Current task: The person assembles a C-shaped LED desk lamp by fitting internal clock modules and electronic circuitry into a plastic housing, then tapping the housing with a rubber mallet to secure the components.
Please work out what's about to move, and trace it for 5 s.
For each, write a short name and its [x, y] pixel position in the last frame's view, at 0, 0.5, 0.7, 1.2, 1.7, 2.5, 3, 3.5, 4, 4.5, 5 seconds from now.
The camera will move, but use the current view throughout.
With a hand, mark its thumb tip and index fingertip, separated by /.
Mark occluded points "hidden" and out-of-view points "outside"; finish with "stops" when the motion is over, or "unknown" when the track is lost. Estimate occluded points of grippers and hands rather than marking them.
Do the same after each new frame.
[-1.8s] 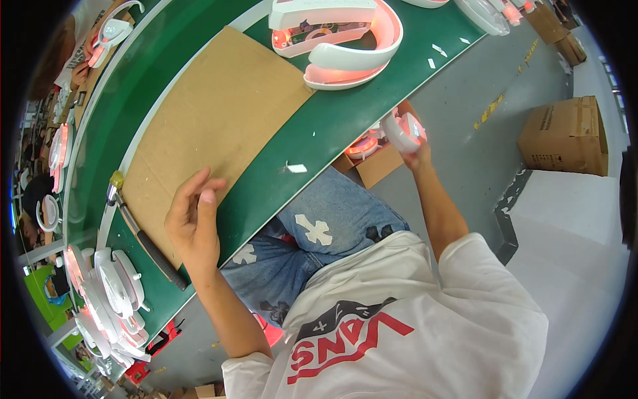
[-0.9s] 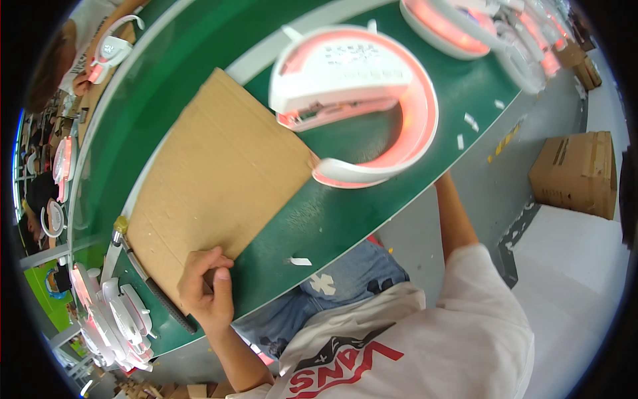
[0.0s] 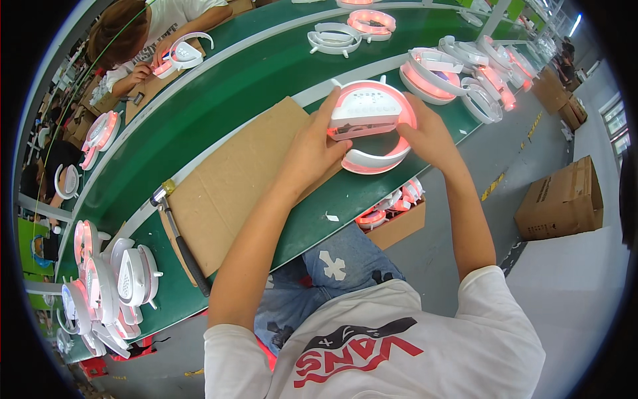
C-shaped lamp body with translucent diffuser and blue battery: [371, 132] [270, 193] [258, 208] [245, 203] [246, 199] [255, 200] [253, 201] [252, 201] [264, 196] stops
white C-shaped lamp cover with clock display: [369, 112] [260, 175] [247, 195] [231, 186] [231, 183] [247, 191] [247, 193] [244, 192] [250, 182] stops
white C-shaped lamp cover with clock display: [335, 39] [335, 39] [335, 39] [335, 39] [335, 39] [241, 84] [279, 45] [298, 51] [428, 87] [368, 89] [366, 110]
C-shaped lamp body glowing red: [371, 24] [371, 24] [371, 24] [371, 24] [371, 24] [371, 24] [279, 61] [287, 69] [379, 116] [339, 142] [339, 142]
left hand: [347, 139]/[339, 93] [239, 204]/[221, 172] [233, 221]/[214, 195] [221, 211]/[204, 193] [219, 204]/[204, 189] [239, 222]/[216, 206] [238, 223]/[216, 206] [236, 225]/[216, 208] [237, 217]/[219, 200] stops
right hand: [404, 122]/[406, 93] [300, 176]/[293, 138] [288, 184]/[287, 156] [282, 184]/[272, 172] [277, 176]/[271, 165] [257, 95]/[255, 84] [293, 26]/[294, 31] [323, 34]/[327, 35] [424, 82]/[420, 73] [422, 87]/[407, 64] [427, 91]/[420, 62]

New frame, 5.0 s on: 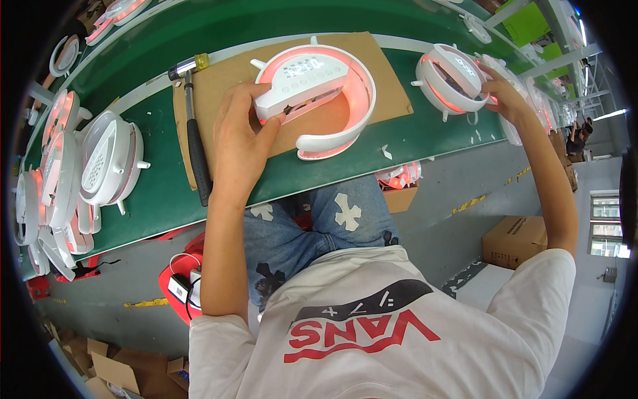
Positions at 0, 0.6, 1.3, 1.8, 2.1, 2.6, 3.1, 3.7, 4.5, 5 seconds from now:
C-shaped lamp body with translucent diffuser and blue battery: [317, 102] [320, 103] [317, 106] [317, 105] [314, 103] [332, 105] [324, 104] [320, 104] stops
white C-shaped lamp cover with clock display: [309, 82] [312, 79] [306, 78] [306, 78] [306, 74] [329, 88] [319, 85] [312, 84] [306, 87] [303, 83]
left hand: [277, 115]/[266, 88] [286, 108]/[268, 87] [287, 110]/[269, 91] [286, 112]/[268, 95] [281, 109]/[262, 93] [295, 118]/[284, 93] [297, 117]/[281, 97] [276, 91]/[267, 79] [272, 87]/[266, 73] [302, 115]/[272, 73]
right hand: [484, 89]/[481, 65] [493, 77]/[492, 68] [366, 102]/[351, 79] [349, 114]/[353, 96] [376, 118]/[368, 92] [390, 127]/[380, 113] [357, 92]/[358, 66] [343, 85]/[343, 58] [344, 80]/[342, 57] [346, 82]/[347, 77]

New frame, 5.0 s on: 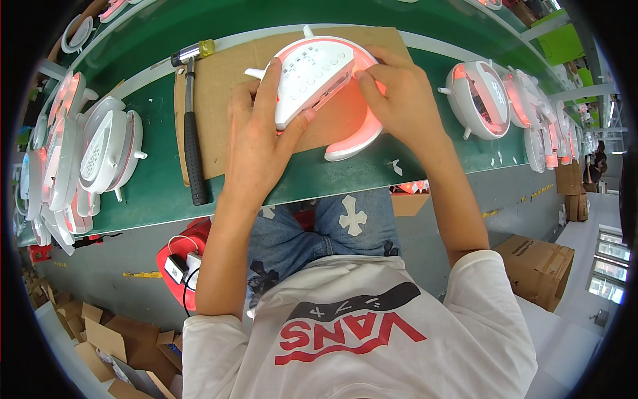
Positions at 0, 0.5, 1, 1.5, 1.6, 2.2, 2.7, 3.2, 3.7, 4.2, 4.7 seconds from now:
C-shaped lamp body with translucent diffuser and blue battery: [329, 100] [327, 100] [327, 96] [331, 92] [331, 93] [344, 116] [356, 184] [352, 192] [350, 192] [345, 170] [344, 123]
white C-shaped lamp cover with clock display: [315, 78] [311, 77] [309, 77] [314, 77] [315, 81] [333, 100] [358, 173] [349, 226] [357, 185] [358, 159] [344, 101]
left hand: [310, 114]/[280, 65] [310, 114]/[274, 66] [309, 116]/[274, 67] [312, 117]/[282, 63] [311, 119]/[283, 64] [311, 139]/[298, 76] [332, 150]/[313, 116] [358, 218]/[318, 160] [306, 111]/[325, 109] [296, 109]/[308, 80] [300, 105]/[305, 72]
right hand: [363, 82]/[366, 76] [348, 90]/[343, 75] [348, 78]/[350, 71] [353, 71]/[366, 46] [357, 75]/[365, 51] [363, 70]/[354, 69] [392, 181]/[395, 128] [363, 273]/[391, 175] [407, 190]/[390, 147] [420, 153]/[408, 119] [390, 89]/[386, 74]

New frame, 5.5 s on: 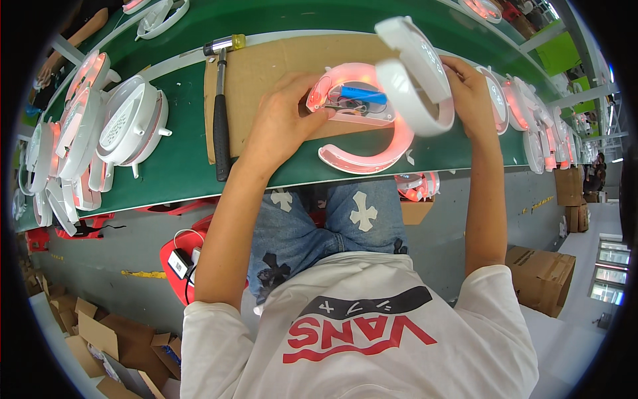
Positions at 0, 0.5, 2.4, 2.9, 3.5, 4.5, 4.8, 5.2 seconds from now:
white C-shaped lamp cover with clock display: [417, 75] [398, 65] stops
left hand: [328, 113]/[322, 79] [320, 109]/[322, 91] [312, 116]/[319, 102] [314, 120]/[319, 103] [318, 119]/[318, 105] [328, 117]/[332, 98] [330, 120]/[336, 100] [318, 111]/[314, 84]
right hand: [446, 65]/[435, 57] [439, 62]/[431, 48] [351, 112]/[340, 107] [353, 114]/[348, 109] [354, 112]/[344, 108] [361, 87]/[356, 90] [367, 90]/[352, 87] [381, 91]/[353, 85]

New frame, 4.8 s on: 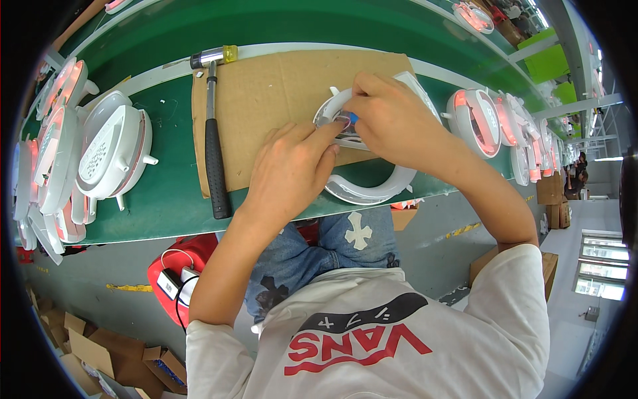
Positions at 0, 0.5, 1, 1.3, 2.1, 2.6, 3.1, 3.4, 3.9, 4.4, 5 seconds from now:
C-shaped lamp body with translucent diffuser and blue battery: [365, 142] [369, 144] [394, 119] [408, 118] [339, 120] [333, 119] [334, 119] [328, 118] [313, 106] [309, 108] [308, 104]
left hand: [332, 147]/[340, 125] [320, 136]/[317, 108] [404, 141]/[399, 115] [394, 122]/[391, 101] [301, 90]/[311, 84] [300, 93]/[305, 85] [308, 102]/[298, 93] [303, 98]/[294, 90] [275, 88]/[283, 80] [264, 93]/[265, 83] [275, 103]/[271, 86]
right hand: [372, 115]/[355, 110] [387, 117]/[359, 112] [416, 93]/[399, 62] [415, 86]/[400, 67] [351, 78]/[342, 59] [335, 79]/[332, 86] [335, 87]/[331, 89] [327, 85]/[324, 83] [311, 84]/[321, 87] [302, 96]/[313, 92] [311, 100]/[319, 93]

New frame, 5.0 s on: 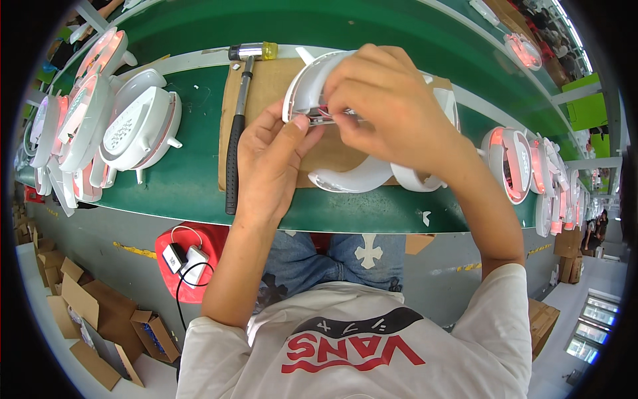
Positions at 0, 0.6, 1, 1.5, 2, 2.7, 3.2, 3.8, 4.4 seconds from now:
C-shaped lamp body with translucent diffuser and blue battery: [337, 120] [332, 109] [324, 97] [395, 124] [405, 135] [401, 123] [322, 106] [361, 136] [358, 136]
white C-shaped lamp cover with clock display: [431, 135] [431, 135] [431, 135] [431, 135] [431, 135] [431, 135] [413, 159] [441, 151] [431, 131]
left hand: [304, 112]/[304, 92] [293, 124]/[288, 95] [306, 122]/[289, 93] [413, 180]/[429, 158] [419, 197]/[443, 182] [414, 163]/[390, 89] [277, 80]/[278, 63] [309, 127]/[315, 98] [319, 139]/[324, 124]
right hand: [341, 116]/[350, 111] [417, 55]/[416, 49] [429, 63]/[420, 55] [449, 164]/[465, 106] [477, 167]/[467, 115] [422, 180]/[443, 117] [407, 176]/[433, 128] [450, 169]/[462, 120] [461, 123]/[468, 110]

